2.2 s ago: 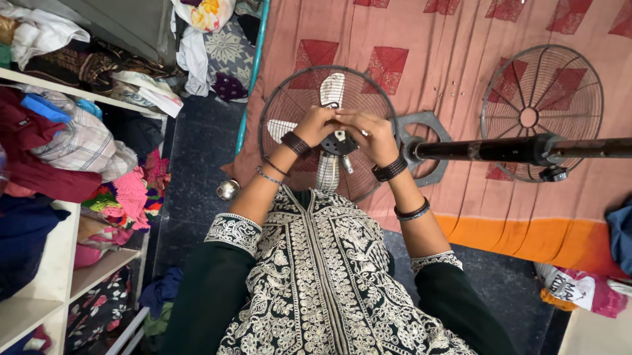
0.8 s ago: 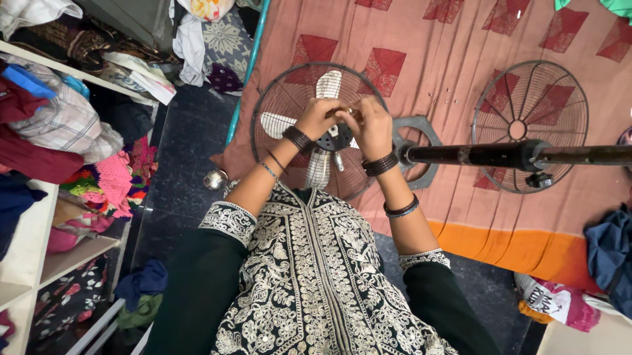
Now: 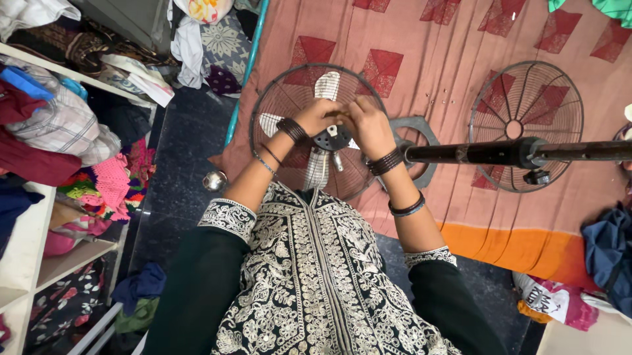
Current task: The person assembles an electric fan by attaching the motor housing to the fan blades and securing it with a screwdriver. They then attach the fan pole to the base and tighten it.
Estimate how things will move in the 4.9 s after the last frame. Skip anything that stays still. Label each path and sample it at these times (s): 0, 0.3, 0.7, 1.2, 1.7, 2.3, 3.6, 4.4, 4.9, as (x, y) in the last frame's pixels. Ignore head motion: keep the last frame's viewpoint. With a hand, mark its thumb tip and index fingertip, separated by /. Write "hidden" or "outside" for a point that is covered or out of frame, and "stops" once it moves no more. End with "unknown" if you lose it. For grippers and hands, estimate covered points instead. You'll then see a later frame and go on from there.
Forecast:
yellow-handled screwdriver: (341, 112) (340, 113) (339, 113) (346, 115) (380, 111) (369, 117) (340, 90) stops
left hand: (347, 120)/(351, 110) (346, 120)/(353, 113) (346, 119)/(350, 108) (346, 119)/(350, 108) (333, 116)/(331, 111) (336, 117)/(336, 114) (338, 101)/(341, 91) stops
right hand: (340, 116)/(343, 109) (343, 124)/(342, 110) (340, 121)/(348, 113) (342, 118)/(352, 110) (397, 112)/(391, 114) (383, 110)/(378, 108) (342, 81)/(340, 67) (340, 82)/(337, 68) (341, 89)/(340, 73)

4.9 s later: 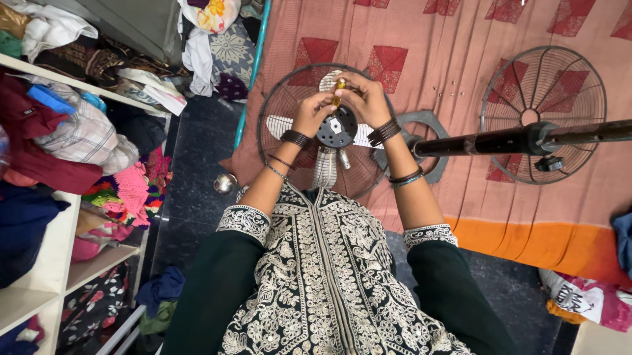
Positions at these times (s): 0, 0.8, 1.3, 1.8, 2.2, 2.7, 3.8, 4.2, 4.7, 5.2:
yellow-handled screwdriver: (338, 95) (338, 95) (340, 97) (336, 103) (334, 107) (337, 108) (335, 94) (332, 96) (331, 98) (333, 102)
left hand: (335, 105)/(337, 94) (334, 105)/(336, 95) (336, 110)/(335, 96) (336, 108)/(338, 99) (336, 112)/(337, 105) (336, 112)/(340, 102) (339, 105)/(334, 98) (341, 104)/(329, 96) (342, 104)/(324, 100) (342, 111)/(325, 105)
right hand: (339, 91)/(338, 75) (339, 93)/(337, 78) (339, 104)/(341, 88) (337, 109)/(335, 91) (335, 116)/(333, 99) (339, 116)/(343, 99) (331, 114)/(332, 110) stops

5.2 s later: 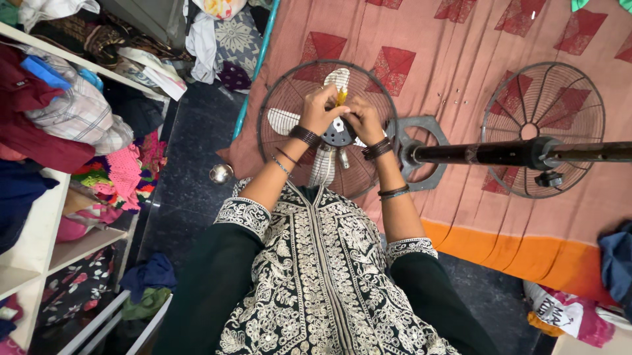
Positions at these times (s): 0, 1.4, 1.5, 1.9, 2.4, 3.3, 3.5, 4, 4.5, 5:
yellow-handled screwdriver: (341, 99) (345, 105) (347, 108) (347, 105) (346, 102) (347, 108) (349, 108) (353, 112) (353, 107) (348, 104)
left hand: (349, 108)/(333, 101) (350, 110)/(355, 98) (349, 113)/(358, 103) (347, 106)/(353, 97) (356, 103)/(348, 93) (351, 110)/(362, 96) (358, 111)/(362, 97) (360, 120)/(364, 109) (353, 112)/(354, 100) (353, 109)/(355, 96)
right hand: (341, 112)/(340, 108) (343, 111)/(343, 102) (344, 111)/(343, 102) (339, 111)/(344, 101) (344, 111)/(348, 105) (344, 114)/(350, 112) (345, 112)/(350, 105) (353, 116)/(349, 106) (350, 113)/(347, 101) (348, 116)/(350, 108)

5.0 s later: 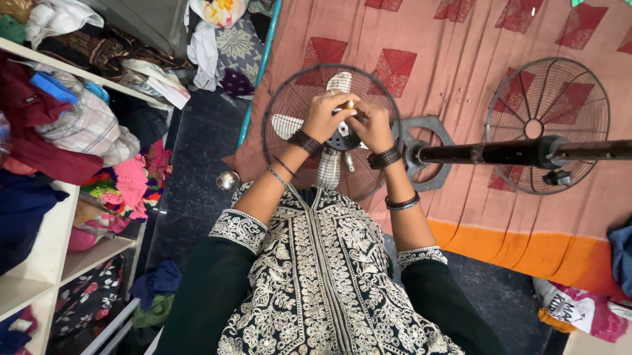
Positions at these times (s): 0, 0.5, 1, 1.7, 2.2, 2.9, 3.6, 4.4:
yellow-handled screwdriver: (349, 106) (352, 110) (353, 111) (341, 111) (340, 117) hidden hidden (338, 118)
left hand: (354, 110)/(356, 97) (355, 113)/(362, 95) (353, 118)/(357, 106) (355, 117)/(349, 110) (349, 119)/(350, 109) (342, 116)/(343, 109) (343, 122)/(342, 120) (340, 120)/(341, 116)
right hand: (349, 118)/(351, 109) (351, 120)/(352, 108) (351, 118)/(352, 108) (359, 121)/(345, 104) (346, 114)/(351, 108) (339, 112)/(339, 105) (343, 118)/(346, 112) (344, 118)/(346, 111)

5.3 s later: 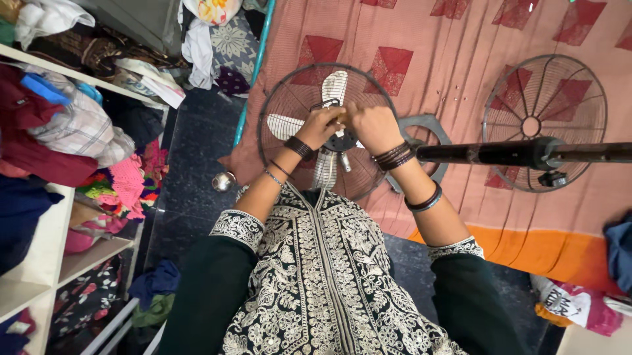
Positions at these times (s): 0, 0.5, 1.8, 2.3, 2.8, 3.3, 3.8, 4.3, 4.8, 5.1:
yellow-handled screwdriver: (342, 118) (343, 119) hidden (336, 120) (337, 128) (331, 130) (335, 130) hidden hidden hidden
left hand: (344, 124)/(347, 111) (344, 122)/(348, 108) (334, 118)/(336, 111) (338, 120)/(339, 117) (334, 127)/(336, 126) (329, 128)/(335, 125) (331, 137)/(332, 127) (325, 133)/(331, 126) (323, 134)/(324, 131) (322, 136)/(325, 135)
right hand: (346, 118)/(355, 115) (351, 117)/(353, 111) (338, 113)/(343, 113) (344, 123)/(346, 117) (349, 136)/(351, 129) (334, 134)/(341, 133) (334, 119)/(354, 143) (325, 147)/(321, 134) (322, 146)/(322, 136) (325, 141)/(328, 135)

